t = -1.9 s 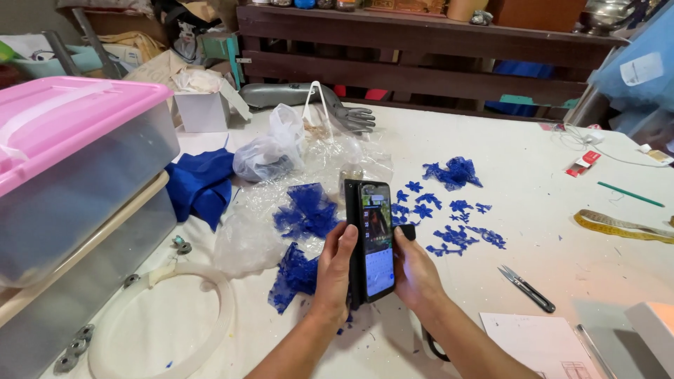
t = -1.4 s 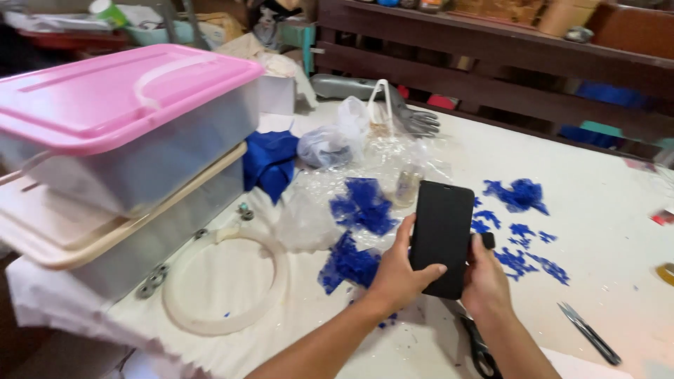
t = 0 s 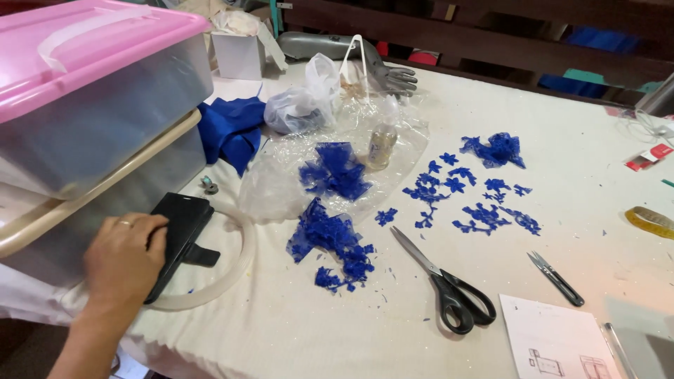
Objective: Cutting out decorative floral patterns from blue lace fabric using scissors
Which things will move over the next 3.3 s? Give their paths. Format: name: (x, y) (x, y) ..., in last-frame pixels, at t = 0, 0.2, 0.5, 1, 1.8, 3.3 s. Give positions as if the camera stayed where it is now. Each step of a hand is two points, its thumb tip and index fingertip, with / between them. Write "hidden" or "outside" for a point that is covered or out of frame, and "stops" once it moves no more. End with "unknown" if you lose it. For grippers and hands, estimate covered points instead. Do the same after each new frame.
smartphone in black flip case: (172, 242) (157, 249) stops
large black-handled scissors: (440, 278) (440, 278) (443, 279) (456, 287) (393, 180) (434, 171)
blue floral lace piece: (331, 242) (331, 242) (339, 243) (348, 251) (348, 246) (381, 243)
left hand: (160, 228)/(163, 220) (272, 253)/(277, 246) (330, 243)/(325, 257) (344, 225)/(339, 238) (359, 235)/(345, 239) (395, 234)/(400, 239)

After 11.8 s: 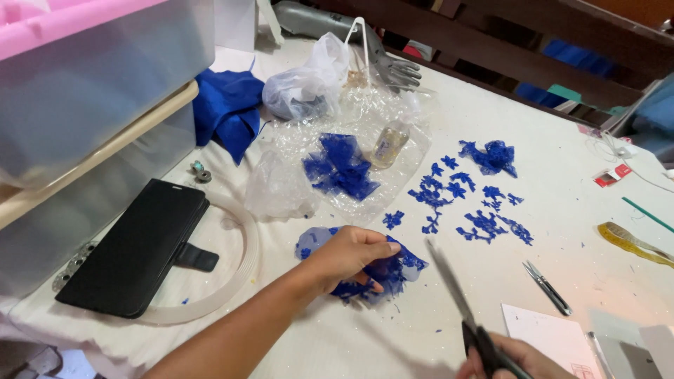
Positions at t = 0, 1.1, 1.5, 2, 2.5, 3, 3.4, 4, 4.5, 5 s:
large black-handled scissors: (475, 333) (440, 174) (422, 172) (475, 265) (453, 322) (447, 319) (447, 313) (445, 309) stops
blue floral lace piece: (379, 268) (397, 255) (398, 251) (374, 252) stops
left hand: (400, 247)/(402, 260) (420, 250)/(409, 236) (408, 263)/(408, 257) (388, 242)/(382, 234) (391, 245)/(384, 237) (392, 247)/(384, 238) (389, 243)/(383, 236) stops
right hand: (487, 370)/(471, 366) (429, 236)/(431, 214) (411, 236)/(416, 211) (459, 304)/(477, 301) (439, 360)/(467, 349) (434, 353)/(463, 347) (435, 348)/(465, 342) (430, 341)/(461, 338) (429, 333)/(458, 336) (427, 335)/(454, 337)

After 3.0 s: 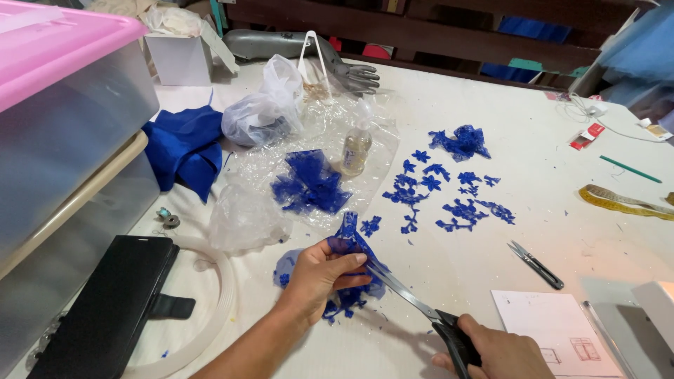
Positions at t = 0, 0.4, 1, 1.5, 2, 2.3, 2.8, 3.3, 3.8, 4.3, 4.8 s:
large black-handled scissors: (438, 318) (437, 312) (434, 308) (431, 305) (430, 306) (430, 306) (429, 307) (425, 312) stops
right hand: (430, 356)/(459, 343) (429, 350)/(460, 338) (423, 344)/(455, 334) (420, 337)/(451, 333) (420, 339)/(448, 334) (420, 338)/(447, 333) (419, 341)/(441, 332) (422, 348)/(438, 349) (422, 348)/(444, 345) (424, 350)/(447, 348) (420, 348)/(438, 348)

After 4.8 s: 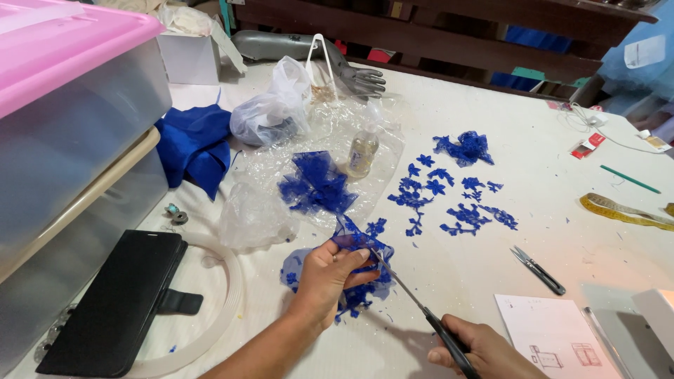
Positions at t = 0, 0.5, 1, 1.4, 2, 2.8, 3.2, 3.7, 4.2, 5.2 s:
right hand: (423, 349)/(440, 349) (426, 354)/(441, 351) (440, 354)/(432, 353) (438, 350)/(435, 352) (440, 354)/(451, 356) (440, 354)/(454, 355) (439, 354)/(452, 356) (439, 355)/(457, 356) (440, 355)/(456, 355) (438, 353)/(450, 354)

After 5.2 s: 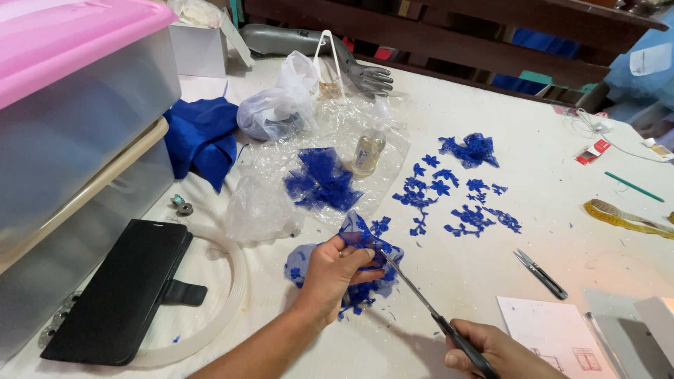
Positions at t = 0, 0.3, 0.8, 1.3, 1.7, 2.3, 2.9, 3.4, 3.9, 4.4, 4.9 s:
large black-handled scissors: (436, 316) (436, 316) (436, 316) (459, 328) (465, 331) (460, 333) (460, 333) (461, 333) (461, 335) (460, 259) (422, 214)
left hand: (372, 250)/(367, 242) (372, 251)/(369, 243) (373, 251)/(370, 244) (375, 254)/(372, 242) (380, 273)/(381, 264) (380, 274)/(381, 264) (381, 277)/(381, 270) (380, 277)/(384, 269) (380, 276)/(383, 270) (371, 252)/(375, 234) (348, 263)/(350, 252)
right hand: (439, 353)/(451, 354) (439, 352)/(450, 354) (441, 353)/(453, 355) (470, 361)/(470, 366) (480, 365)/(489, 368) (479, 364)/(469, 368) (484, 365)/(475, 366) (486, 360)/(472, 362) (482, 375)/(497, 370) (445, 308)/(438, 282) (386, 242)/(399, 237)

